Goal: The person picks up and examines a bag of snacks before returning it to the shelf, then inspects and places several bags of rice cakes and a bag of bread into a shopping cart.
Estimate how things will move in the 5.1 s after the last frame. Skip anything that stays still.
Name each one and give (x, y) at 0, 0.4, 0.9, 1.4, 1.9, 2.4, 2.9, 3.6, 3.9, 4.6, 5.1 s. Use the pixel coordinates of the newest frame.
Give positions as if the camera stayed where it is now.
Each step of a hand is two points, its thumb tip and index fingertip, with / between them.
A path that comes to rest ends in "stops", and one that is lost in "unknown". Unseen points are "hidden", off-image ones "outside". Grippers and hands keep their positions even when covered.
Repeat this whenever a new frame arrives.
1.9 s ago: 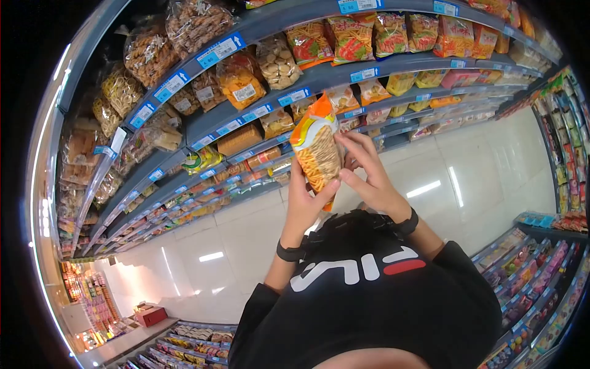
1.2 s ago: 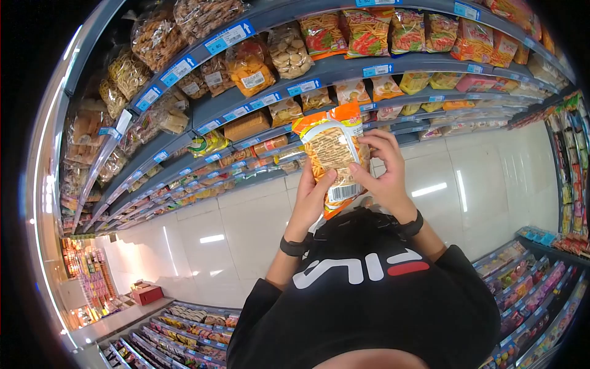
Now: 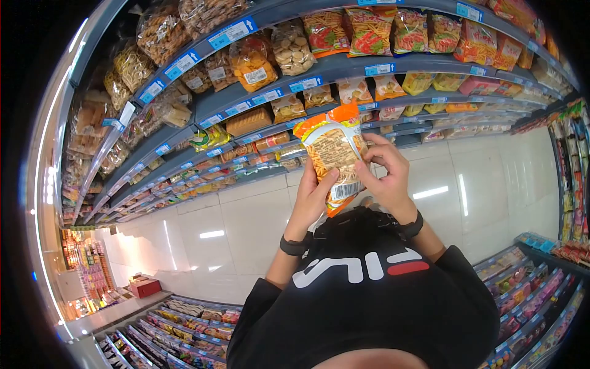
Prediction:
orange snack bag: (334, 157) (325, 154) (328, 153) (351, 143) (364, 133) (351, 136) (356, 71) (328, 43) stops
left hand: (335, 170)/(327, 148) (341, 175)/(330, 150) (341, 178)/(331, 153) (353, 168)/(328, 138) (360, 154)/(341, 130) (364, 158)/(344, 139) (349, 91)/(324, 62) (335, 63)/(323, 46) (339, 77)/(327, 62) (370, 227)/(356, 229) (385, 315)/(377, 322)
right hand: (359, 164)/(367, 156) (351, 168)/(354, 156) (355, 162)/(353, 133) (369, 152)/(372, 129) (385, 160)/(386, 136) (382, 154)/(389, 116) (358, 94)/(368, 72) (337, 50)/(345, 36) (345, 60)/(345, 50) (342, 176)/(337, 177) (354, 312)/(349, 317)

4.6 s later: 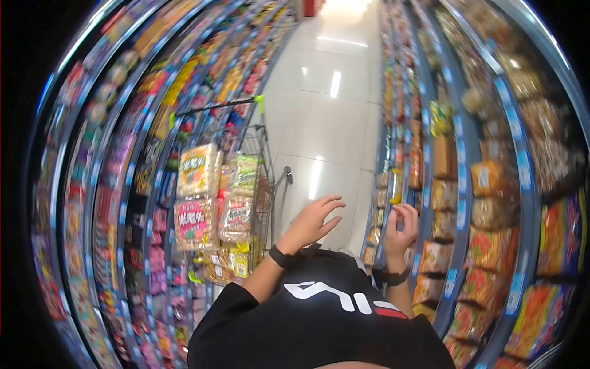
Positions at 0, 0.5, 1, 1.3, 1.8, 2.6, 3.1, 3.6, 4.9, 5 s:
clear pack of barley rice cakes with red and white label: (237, 218) (237, 218) (241, 219) (243, 222) (241, 216) (297, 142) (365, 133) (409, 148) (370, 94) (362, 92)
left hand: (340, 219)/(343, 206) (231, 204)/(226, 194) (227, 238)/(222, 240) (235, 226)/(233, 233) (228, 216)/(228, 218) (284, 174)/(285, 161) (355, 129)/(359, 123) (421, 141)/(422, 138) (365, 56)/(374, 62) (355, 55)/(363, 59)
right hand: (394, 212)/(395, 207) (254, 174)/(251, 168) (232, 192)/(230, 185) (239, 207)/(232, 194) (238, 202)/(236, 195) (304, 145)/(320, 127) (390, 138)/(401, 121) (431, 155)/(440, 154) (376, 75)/(393, 84) (369, 72)/(380, 79)

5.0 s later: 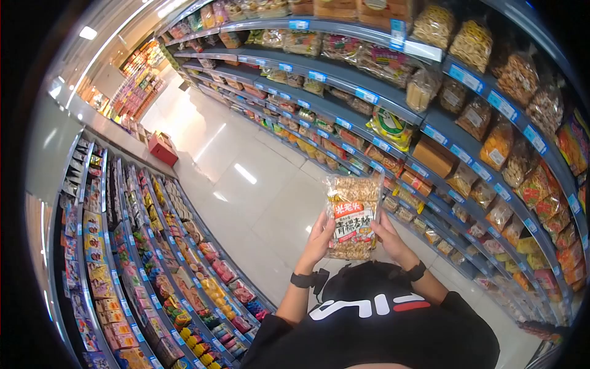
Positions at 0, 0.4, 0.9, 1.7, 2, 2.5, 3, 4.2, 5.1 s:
clear pack of barley rice cakes with red and white label: (352, 218) (320, 214) (299, 158) (281, 131) (267, 143) (254, 148) (234, 141) (231, 107) (257, 96)
left hand: (333, 220)/(334, 206) (296, 215)/(292, 204) (281, 177)/(273, 160) (251, 140)/(259, 132) (233, 151)/(244, 141) (218, 158)/(220, 138) (208, 156)/(218, 142) (207, 108)/(209, 102) (242, 94)/(246, 87)
right hand: (371, 222)/(371, 203) (329, 200)/(326, 195) (307, 135)/(298, 141) (282, 115)/(285, 114) (262, 132)/(271, 130) (235, 146)/(254, 138) (212, 156)/(220, 145) (219, 101)/(229, 97) (249, 97)/(260, 90)

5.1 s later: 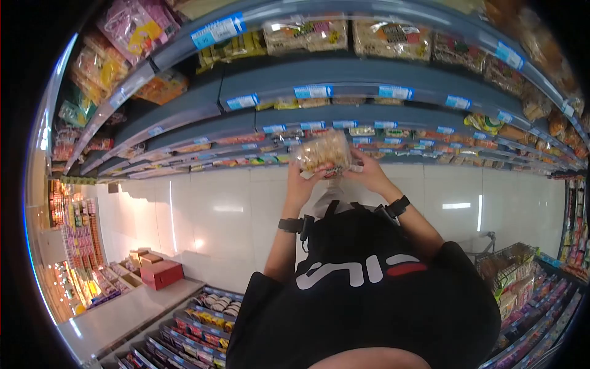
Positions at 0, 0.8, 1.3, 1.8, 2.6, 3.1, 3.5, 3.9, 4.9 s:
clear pack of barley rice cakes with red and white label: (323, 154) (313, 125) (308, 112) hidden hidden hidden hidden hidden hidden
wire shopping cart with green corners: (507, 277) (507, 277) (507, 277) (507, 277) (516, 299) (519, 295) (518, 289) (520, 279) (518, 275)
left hand: (322, 172)/(309, 155) (300, 115)/(294, 114) (327, 158)/(328, 155) (397, 194)/(402, 185) (466, 243)/(470, 233) (490, 242)/(492, 232) (493, 251)/(492, 241) (510, 271)/(504, 265) (505, 286)/(510, 279)
right hand: (344, 172)/(347, 147) (329, 106)/(330, 107) (410, 217)/(411, 217) (401, 288)/(399, 286) (491, 307)/(500, 306) (499, 295)/(502, 295) (511, 273)/(520, 268) (492, 313)/(501, 306) (503, 287)/(506, 278)

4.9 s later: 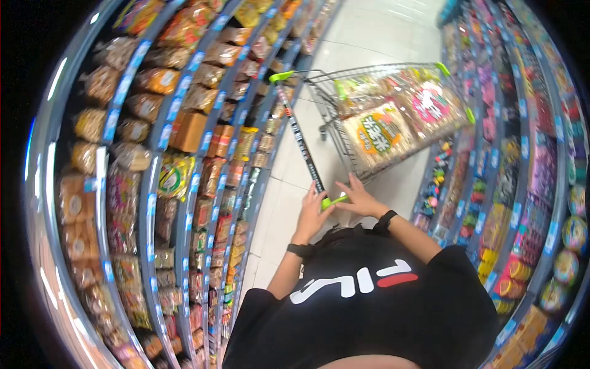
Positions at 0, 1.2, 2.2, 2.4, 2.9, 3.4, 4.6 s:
wire shopping cart with green corners: (387, 118) (372, 127) (331, 138) stops
clear bag of round golden biscuits: hidden (432, 158) (399, 184) (390, 196) (398, 216) (252, 281) (260, 319)
left hand: (331, 207)/(327, 193) (288, 241)/(280, 235) (301, 238)/(293, 228) (292, 243)/(284, 235) (281, 255)/(276, 245) (245, 293)/(233, 267) (269, 327)/(259, 313)
right hand: (339, 204)/(340, 183) (352, 191)/(349, 180) (395, 193)/(391, 193) (386, 203)/(382, 206) (415, 210)/(410, 209) (270, 286)/(275, 282) (276, 303)/(267, 289)

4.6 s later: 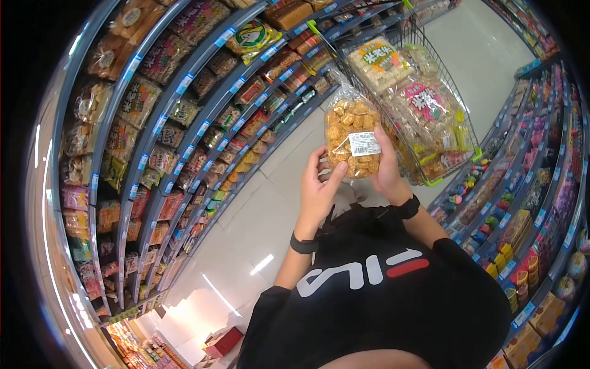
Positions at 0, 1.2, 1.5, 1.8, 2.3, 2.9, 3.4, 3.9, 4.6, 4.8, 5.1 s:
clear bag of round golden biscuits: (352, 137) (247, 39) (267, 4) (273, 4) outside outside outside outside outside outside outside
left hand: (345, 164)/(333, 147) (276, 58)/(273, 52) (279, 27)/(273, 22) (273, 29)/(274, 29) (268, 4)/(263, 5) (248, 3)/(254, 1) (254, 3)/(257, 3) outside outside outside outside
right hand: (376, 132)/(362, 120) (273, 47)/(266, 38) (289, 11)/(291, 0) (279, 5)/(272, 6) outside outside outside outside outside outside outside

